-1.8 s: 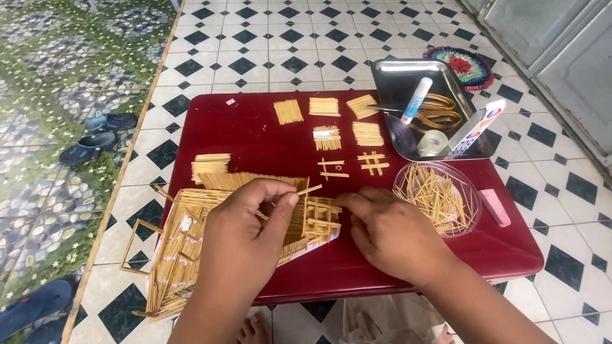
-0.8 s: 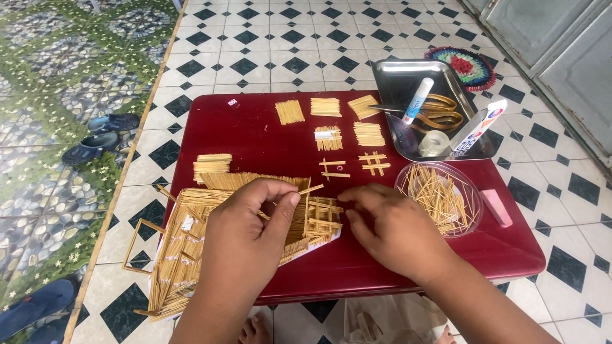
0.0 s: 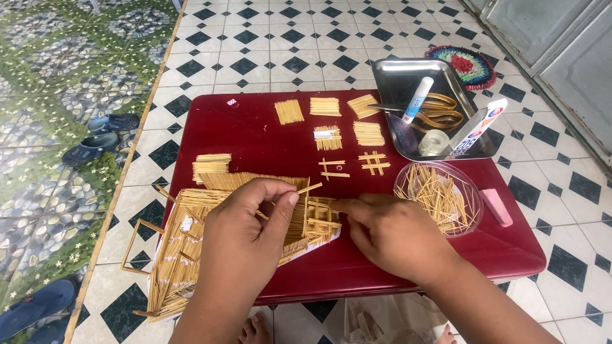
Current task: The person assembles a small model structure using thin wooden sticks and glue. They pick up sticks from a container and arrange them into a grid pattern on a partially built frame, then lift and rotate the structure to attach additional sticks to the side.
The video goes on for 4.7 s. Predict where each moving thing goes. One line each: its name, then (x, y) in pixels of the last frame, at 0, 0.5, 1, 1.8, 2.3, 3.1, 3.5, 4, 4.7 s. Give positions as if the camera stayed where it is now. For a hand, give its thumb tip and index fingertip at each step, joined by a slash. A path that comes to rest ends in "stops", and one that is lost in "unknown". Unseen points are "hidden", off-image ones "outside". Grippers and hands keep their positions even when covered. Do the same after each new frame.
right hand: (351, 222)/(333, 206) (350, 226)/(331, 206) (347, 233)/(328, 218) (340, 229)/(319, 200) (345, 241)/(318, 219) (340, 240)/(318, 222) (339, 241)/(317, 218) (365, 201)/(351, 192) (367, 184)/(359, 202)

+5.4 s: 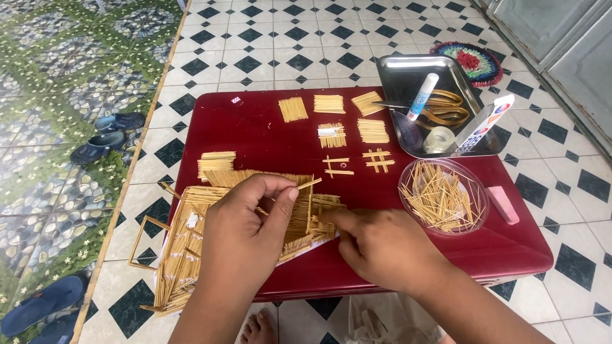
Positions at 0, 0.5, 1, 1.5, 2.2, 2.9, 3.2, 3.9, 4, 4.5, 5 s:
short flat wooden stick: (306, 185) (306, 185) (306, 186) (308, 186) (306, 186) (329, 204) (333, 207) (315, 197) (315, 198) (333, 211) (333, 213)
left hand: (291, 193)/(293, 186) (292, 194)/(294, 188) (292, 194)/(294, 189) (292, 193)/(294, 189) (292, 194)/(294, 189) (315, 210)/(316, 200) (325, 219)/(324, 210) (310, 212)/(314, 202) (312, 213)/(316, 204) (327, 222)/(340, 221) (328, 222)/(343, 217)
right hand: (343, 236)/(324, 215) (344, 238)/(325, 218) (344, 235)/(325, 217) (345, 232)/(325, 213) (345, 235)/(325, 216) (347, 211)/(337, 202) (348, 206)/(340, 203) (356, 211)/(354, 179) (344, 229)/(347, 181) (332, 243)/(338, 184) (333, 241)/(336, 195)

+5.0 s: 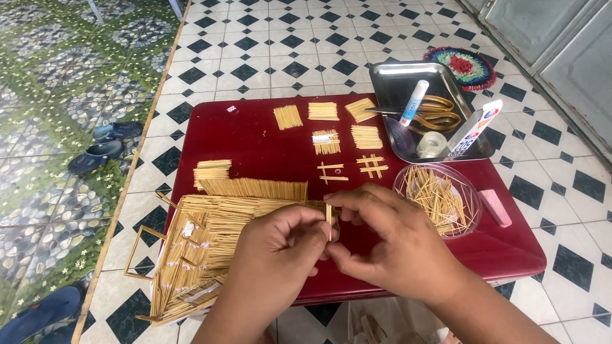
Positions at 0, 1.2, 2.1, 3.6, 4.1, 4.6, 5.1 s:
short flat wooden stick: (329, 220) (330, 217) (330, 216) (334, 212) (336, 223) (364, 207) (368, 216)
left hand: (324, 229)/(338, 223) (290, 205)/(300, 194) (289, 205)/(300, 195) (325, 222)/(327, 211) (330, 233)/(328, 225) (308, 212)/(310, 206) (297, 206)/(304, 201)
right hand: (329, 247)/(331, 202) (329, 238)/(330, 206) (328, 237)/(328, 205) (332, 236)/(337, 195) (344, 229)/(333, 213) (378, 196)/(371, 205) (376, 202)/(372, 208)

